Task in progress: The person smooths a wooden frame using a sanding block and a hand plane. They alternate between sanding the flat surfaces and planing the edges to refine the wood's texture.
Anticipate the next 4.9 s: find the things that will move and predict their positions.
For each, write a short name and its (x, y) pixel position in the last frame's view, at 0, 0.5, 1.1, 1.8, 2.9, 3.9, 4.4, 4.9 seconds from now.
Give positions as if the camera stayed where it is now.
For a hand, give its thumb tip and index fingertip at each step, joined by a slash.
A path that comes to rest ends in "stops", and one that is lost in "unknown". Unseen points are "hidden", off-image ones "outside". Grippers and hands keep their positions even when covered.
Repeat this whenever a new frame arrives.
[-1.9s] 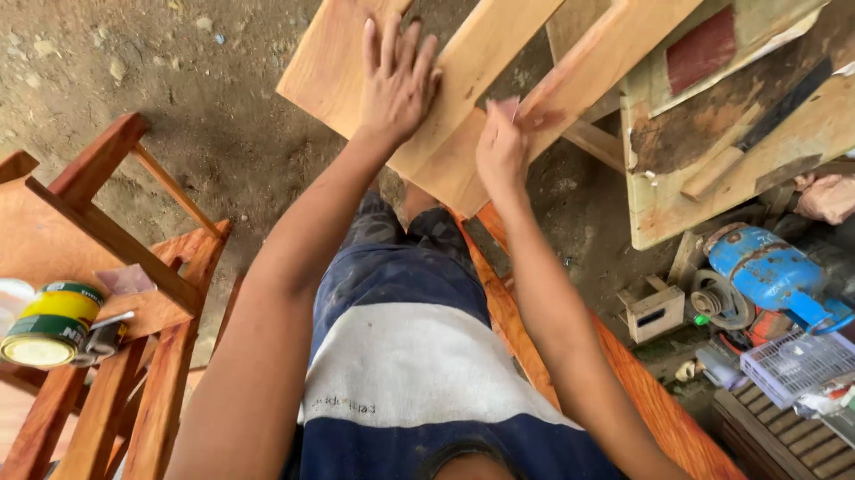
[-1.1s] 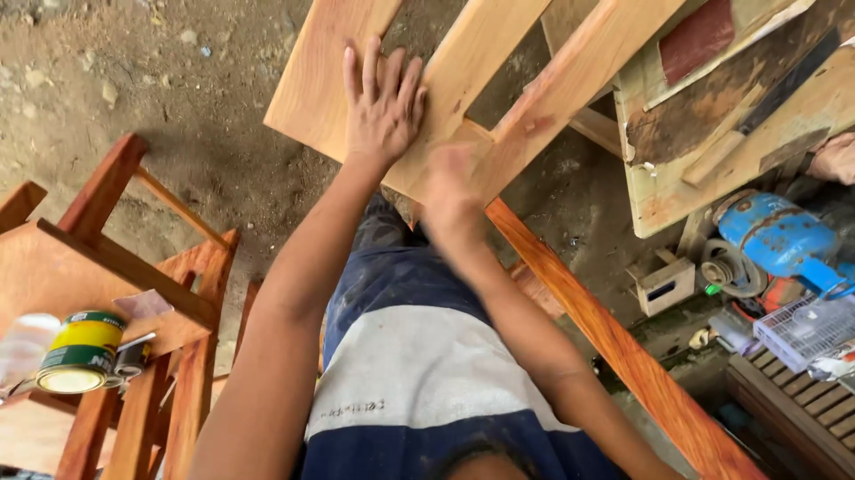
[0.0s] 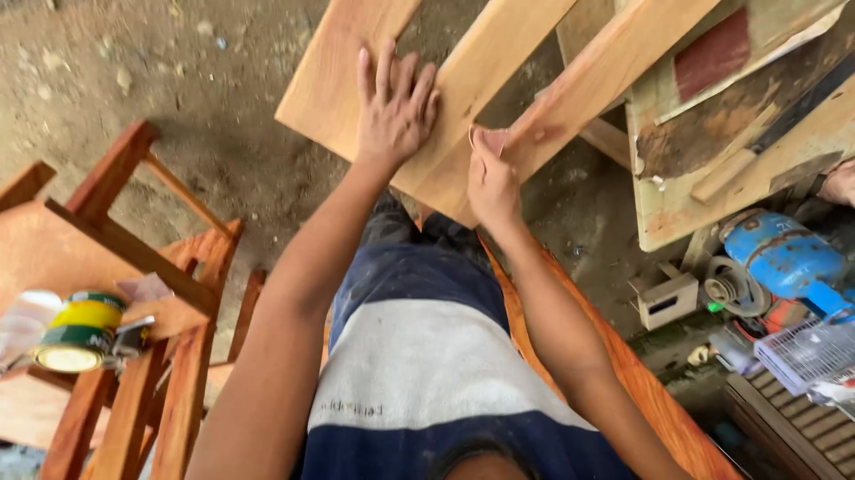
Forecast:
small folded red sandpaper: (492, 140) (489, 143) (513, 125) (519, 142) (498, 159) (488, 138) (505, 136) (523, 177)
right hand: (477, 153)/(475, 138) (475, 163)/(471, 136) (494, 147)/(494, 126) (497, 162)/(501, 136) (474, 172)/(483, 143) (466, 161)/(480, 132) (480, 155)/(493, 127) (506, 195)/(508, 166)

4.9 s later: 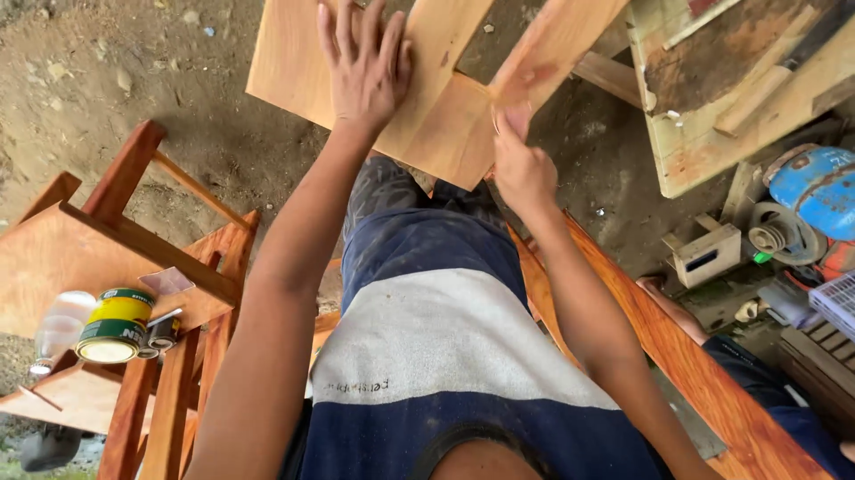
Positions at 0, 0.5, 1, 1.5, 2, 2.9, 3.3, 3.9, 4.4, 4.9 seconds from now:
small folded red sandpaper: (516, 120) (573, 167) (746, 54) (762, 60) (795, 2) outside outside outside outside outside
left hand: (399, 46)/(400, 15) (520, 117)/(499, 72) (586, 56)/(558, 6) outside unknown
right hand: (498, 143)/(499, 111) (561, 180)/(562, 161) (761, 45)/(751, 51) (794, 34)/(791, 16) outside outside outside outside outside outside

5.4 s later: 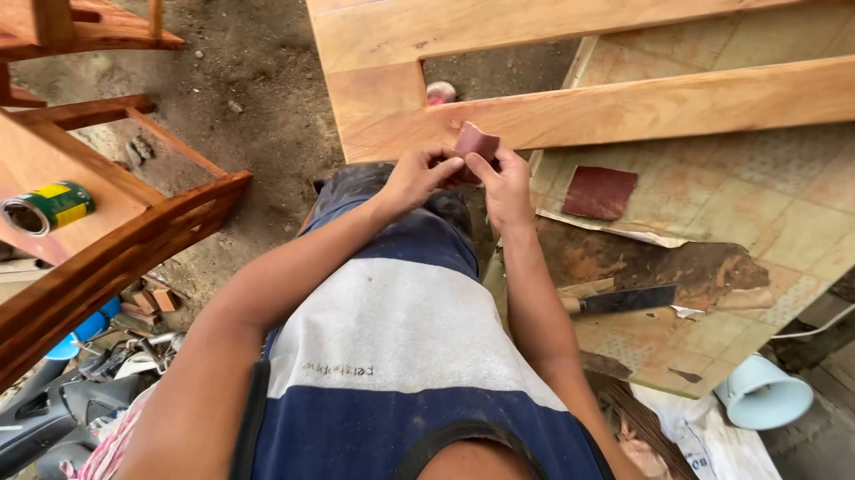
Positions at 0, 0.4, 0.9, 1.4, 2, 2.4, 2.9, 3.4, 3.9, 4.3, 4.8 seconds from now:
small folded red sandpaper: (474, 147) (514, 48) hidden hidden hidden hidden hidden hidden hidden (706, 180) (706, 180)
left hand: (466, 162)/(469, 157) (332, 108)/(304, 84) (358, 118)/(321, 67) (361, 127)/(322, 78) (387, 33)/outside unknown
right hand: (467, 153)/(474, 147) (502, 48)/(513, 33) (444, 47)/(441, 39) (417, 62)/(403, 47) (607, 64)/(603, 61) (769, 88)/(759, 95) (695, 57)/(704, 52) (791, 51)/(779, 69) outside (766, 207)/(767, 202) (586, 293)/(599, 306)

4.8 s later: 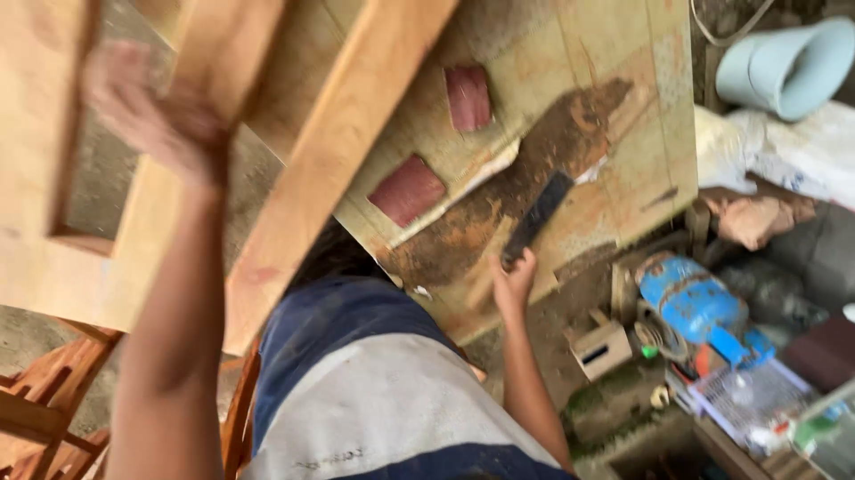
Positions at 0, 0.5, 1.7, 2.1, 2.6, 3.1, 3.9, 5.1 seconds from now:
wide chisel with wooden handle: (524, 235) (531, 172) (436, 41) (434, 41) (430, 41) (425, 28) outside (534, 132)
left hand: (156, 73)/(162, 67) outside outside outside outside outside outside outside
right hand: (497, 255)/(521, 246) (485, 195)/(511, 174) (381, 65)/(423, 28) (380, 67)/(421, 29) (382, 78)/(427, 37) (371, 70)/(418, 32) (377, 45)/(427, 20) (506, 161)/(513, 159)

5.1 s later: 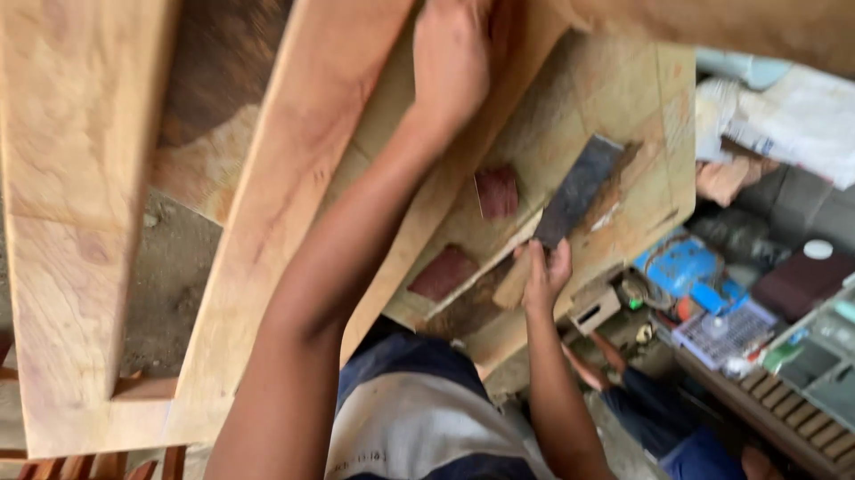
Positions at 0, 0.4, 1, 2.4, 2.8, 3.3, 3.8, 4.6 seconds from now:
larger dark red sandpaper sheet: (442, 272) (442, 272) (438, 257) (461, 85) outside (448, 138) (496, 35) (466, 23)
right hand: (538, 243)/(543, 238) (556, 243)/(564, 237) (561, 200)/(587, 185) (551, 178)/(565, 159) (548, 180)/(561, 160) (541, 179)/(557, 163) (541, 180)/(557, 163) (541, 190)/(553, 171)

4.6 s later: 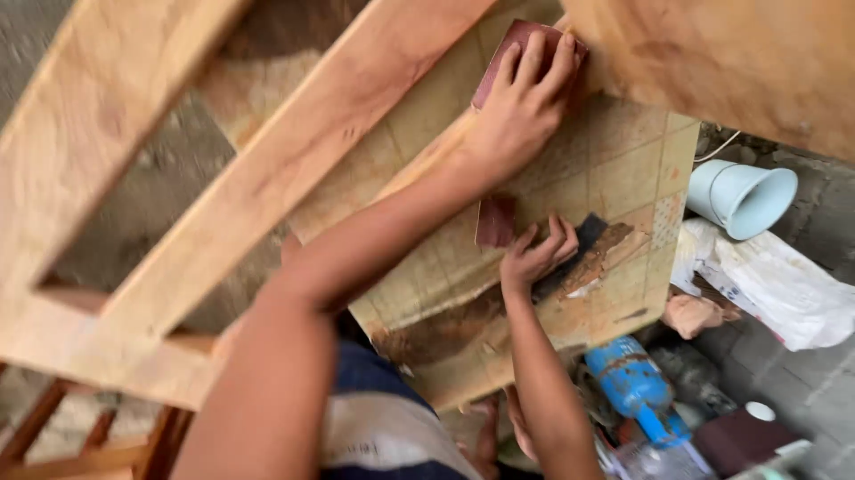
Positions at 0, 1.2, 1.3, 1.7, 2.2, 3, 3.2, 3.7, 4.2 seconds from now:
larger dark red sandpaper sheet: (525, 61) (401, 185) (507, 89) (513, 100) (532, 80) (476, 143) (559, 59) (510, 163) (472, 243)
left hand: (539, 121)/(558, 80) (414, 234)/(434, 199) (503, 159)/(528, 120) (490, 148)/(516, 112) (506, 119)/(545, 80) (486, 150)/(515, 110) (545, 101)/(569, 69) (520, 214)/(523, 178) (528, 98)/(531, 53)

